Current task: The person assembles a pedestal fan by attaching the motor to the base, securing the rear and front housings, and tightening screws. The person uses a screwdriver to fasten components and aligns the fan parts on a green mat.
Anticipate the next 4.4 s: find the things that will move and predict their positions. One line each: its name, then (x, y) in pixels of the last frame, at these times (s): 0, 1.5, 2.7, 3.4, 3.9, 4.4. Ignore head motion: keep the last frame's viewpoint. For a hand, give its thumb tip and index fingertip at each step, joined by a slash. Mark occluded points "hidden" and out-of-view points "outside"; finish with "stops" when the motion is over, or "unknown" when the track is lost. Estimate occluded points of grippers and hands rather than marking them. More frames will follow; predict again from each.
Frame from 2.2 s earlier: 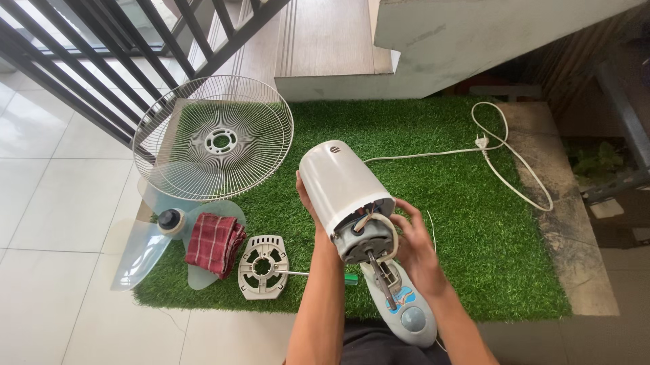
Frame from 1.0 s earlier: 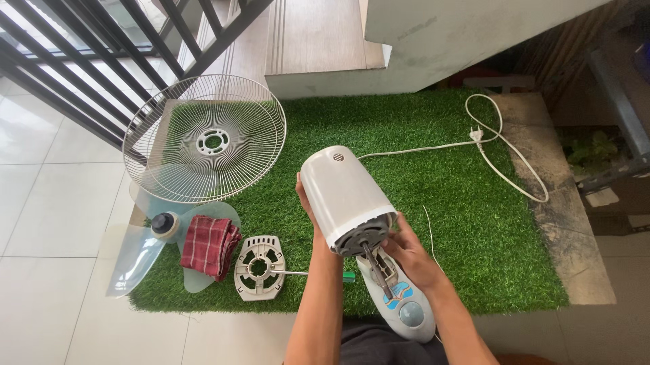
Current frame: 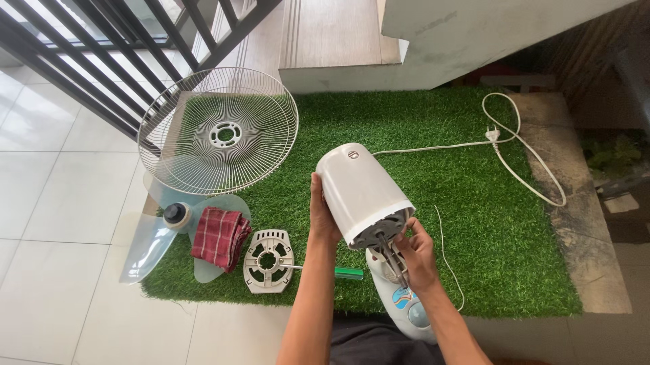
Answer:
grey fan body with motor: (394, 285) (394, 285) (412, 288) (413, 289) (413, 289) (409, 291)
white rear motor housing: (362, 192) (369, 198) (367, 202) (356, 216) (356, 214) (345, 226)
left hand: (315, 179)/(345, 173) (361, 172)/(358, 160) (344, 176)/(349, 176) (332, 195)/(349, 204) (324, 201)/(327, 192) (340, 275)/(323, 247)
right hand: (397, 238)/(398, 231) (398, 242)/(392, 213) (394, 291)/(402, 261) (389, 287)/(400, 264) (389, 288)/(400, 266) (392, 301)/(389, 262)

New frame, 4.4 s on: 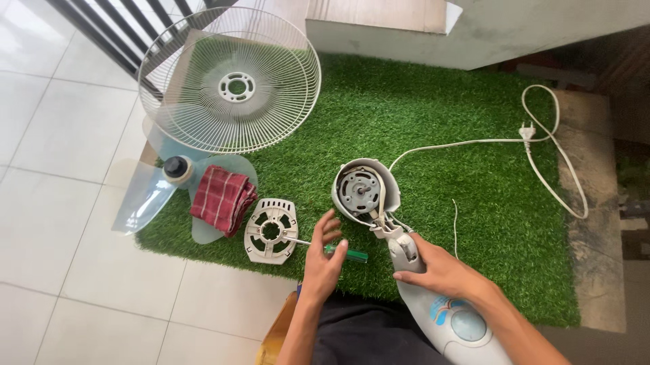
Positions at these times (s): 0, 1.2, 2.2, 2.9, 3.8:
white slotted front motor cover: (271, 231) (259, 228) (326, 201) (372, 180) (363, 186)
left hand: (346, 244)/(333, 214) (272, 236)/(255, 219) (340, 215)/(314, 187) (396, 184)/(358, 169) (347, 192)/(349, 177)
right hand: (396, 278)/(398, 240) (405, 279)/(401, 243) (417, 273)/(410, 239) (400, 201)/(401, 168) (388, 206)/(391, 178)

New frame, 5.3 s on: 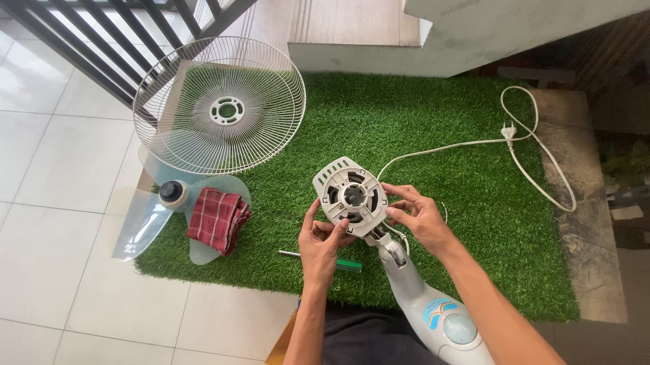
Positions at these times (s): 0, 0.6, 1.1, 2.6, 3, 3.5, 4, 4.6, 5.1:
left hand: (345, 223)/(320, 199) (348, 222)/(322, 199) (347, 222)/(322, 199) (348, 221)/(322, 200) (348, 221)/(322, 202) (349, 221)/(323, 202) (348, 221)/(322, 202) (344, 221)/(319, 197) (355, 175)/(345, 177)
right hand: (387, 212)/(380, 186) (387, 210)/(383, 185) (387, 200)/(381, 189) (388, 198)/(380, 194) (388, 197)/(379, 192) (376, 186)/(363, 180) (374, 187)/(364, 181) (364, 180)/(355, 178) (364, 180)/(354, 175)

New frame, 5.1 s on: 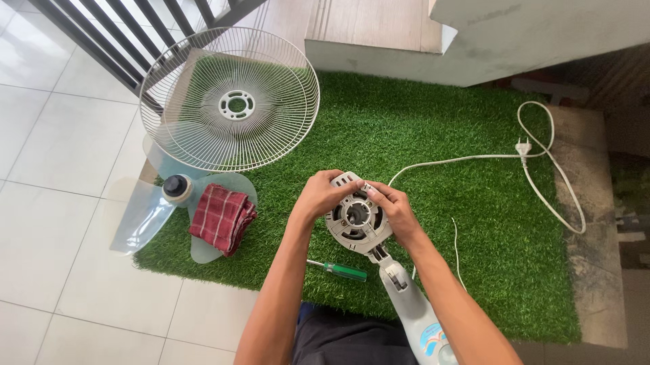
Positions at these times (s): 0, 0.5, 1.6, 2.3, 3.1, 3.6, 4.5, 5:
green-handled screwdriver: (329, 267) (329, 267) (329, 267) (329, 267) (329, 267) (329, 267) (313, 275) (342, 301)
left hand: (360, 185)/(350, 185) (350, 180)/(344, 177) (333, 218)/(329, 204) (345, 230)/(325, 205) (304, 244)/(299, 226) (305, 286)/(305, 274) (299, 258)/(299, 242) (360, 239)/(366, 225)
right hand: (370, 191)/(359, 184) (372, 191)/(362, 184) (373, 194)/(362, 186) (373, 189)/(365, 182) (409, 247)/(398, 225) (415, 268)/(403, 258) (335, 300)/(327, 270) (353, 321)/(353, 300)

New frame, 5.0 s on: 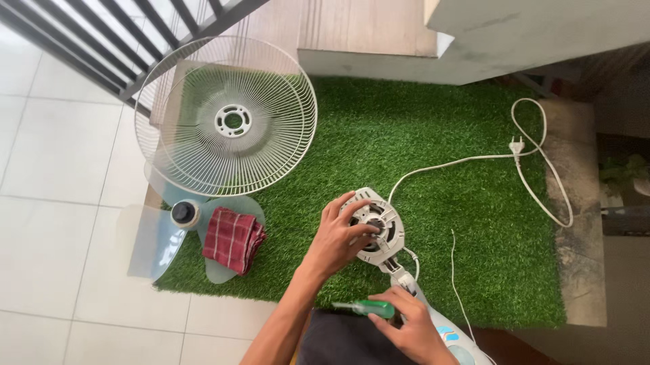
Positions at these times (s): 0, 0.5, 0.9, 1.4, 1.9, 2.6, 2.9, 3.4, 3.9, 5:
white slotted front motor cover: (374, 226) (368, 226) (368, 223) (365, 215) stops
green-handled screwdriver: (364, 308) (455, 275) (401, 215) (411, 209) (418, 211) (423, 209) (422, 210) (424, 209) (420, 200) (422, 199)
left hand: (371, 242)/(376, 230) (365, 240)/(362, 231) (367, 234)/(365, 226) (363, 228)/(362, 220) (364, 230)/(372, 207) (365, 208)/(376, 201) stops
right hand: (372, 317)/(369, 297) (434, 259)/(430, 263) (387, 216)/(391, 215) (406, 221)/(409, 215) (409, 228)/(413, 221) (409, 225)/(414, 218) (408, 228)/(411, 220) (407, 226)/(412, 218) (401, 212)/(407, 207) (402, 219)/(408, 209)

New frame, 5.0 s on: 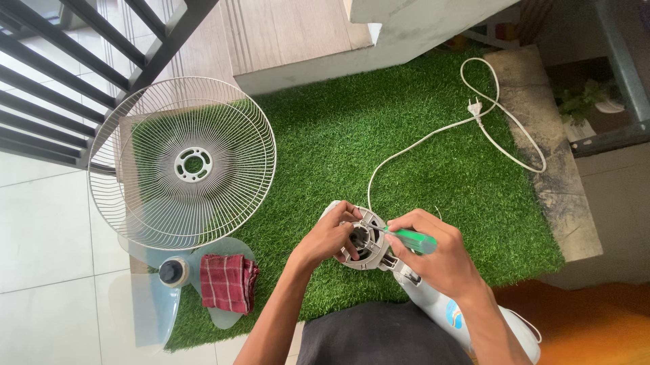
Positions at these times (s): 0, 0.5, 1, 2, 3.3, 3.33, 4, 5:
green-handled screwdriver: (400, 236) (402, 234) (399, 233) (401, 234) (401, 231) (401, 231) (402, 239) (404, 257)
left hand: (347, 226)/(356, 216) (349, 227)/(358, 216) (350, 224)/(361, 213) (351, 222)/(358, 210) (353, 223)/(366, 209) (353, 223)/(366, 209) (349, 223)/(364, 205) (357, 221)/(361, 200)
right hand: (388, 241)/(392, 229) (391, 237)/(395, 228) (389, 238)/(391, 228) (392, 236)/(395, 227) (401, 242)/(405, 226) (401, 243)/(405, 228) (406, 252)/(405, 243) (368, 235)/(363, 223)

